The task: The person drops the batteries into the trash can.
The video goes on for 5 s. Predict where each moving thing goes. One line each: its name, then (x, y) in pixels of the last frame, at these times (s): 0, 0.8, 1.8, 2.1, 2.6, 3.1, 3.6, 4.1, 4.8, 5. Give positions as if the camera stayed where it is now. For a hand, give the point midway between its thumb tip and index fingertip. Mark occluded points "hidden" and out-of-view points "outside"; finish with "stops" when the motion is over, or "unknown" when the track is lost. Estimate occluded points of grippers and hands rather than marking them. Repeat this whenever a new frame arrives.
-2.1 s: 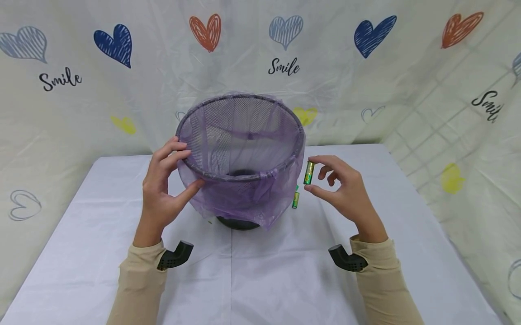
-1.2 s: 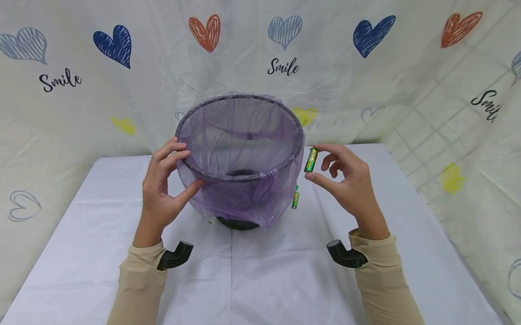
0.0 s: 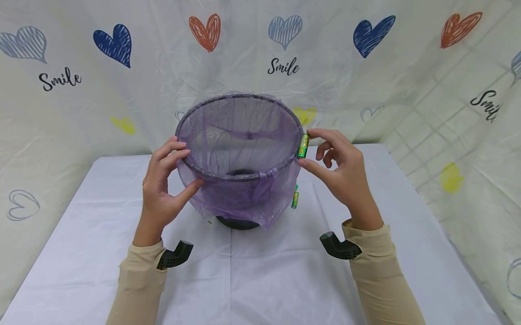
right hand: (310, 149) (303, 142) (299, 141) (303, 140) (309, 142) (316, 149) (320, 157) (321, 165) (314, 170) (315, 170)

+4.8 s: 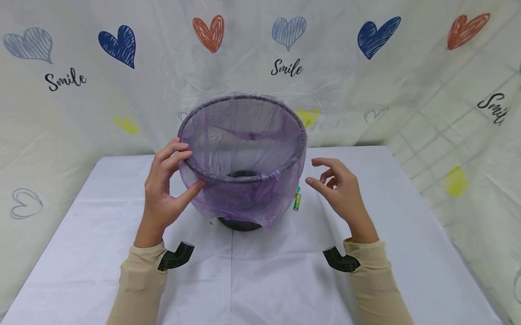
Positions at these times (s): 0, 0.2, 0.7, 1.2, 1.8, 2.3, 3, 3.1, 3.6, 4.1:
right hand: (317, 172) (317, 172) (315, 174) (315, 177) (309, 184) (305, 188) (302, 192) stops

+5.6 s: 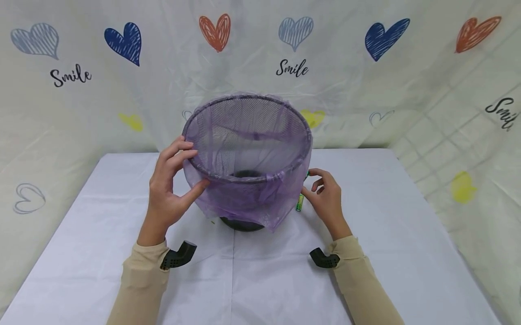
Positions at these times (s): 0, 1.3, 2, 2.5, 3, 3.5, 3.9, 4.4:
green and gold battery: (305, 181) (311, 173) (315, 170) (319, 167) (318, 166) (325, 159) (325, 154) (324, 152)
right hand: (311, 179) (320, 174) (325, 171) (328, 170) (329, 168) (335, 162) (336, 158) (334, 154)

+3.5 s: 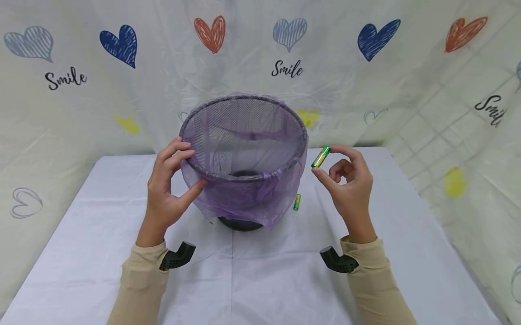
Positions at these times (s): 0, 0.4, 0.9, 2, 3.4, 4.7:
green and gold battery: (321, 157) (321, 152) (319, 150) (305, 144) hidden hidden
right hand: (331, 160) (331, 156) (329, 152) (315, 146) (307, 149) (324, 163)

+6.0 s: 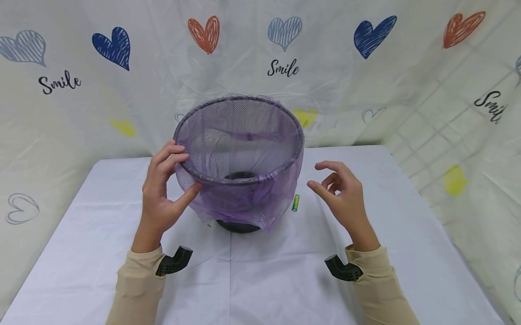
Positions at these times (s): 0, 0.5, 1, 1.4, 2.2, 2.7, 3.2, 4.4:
right hand: (321, 176) (319, 177) (315, 179) (313, 180) (310, 185) (306, 190) (304, 197) (303, 203)

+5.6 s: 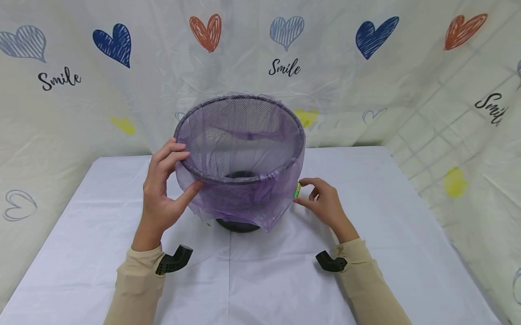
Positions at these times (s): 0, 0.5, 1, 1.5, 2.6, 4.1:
green and gold battery: (297, 190) (299, 187) (299, 183) (303, 181) (310, 172) (303, 143)
right hand: (304, 192) (306, 188) (308, 186) (312, 184) (319, 175) (312, 147)

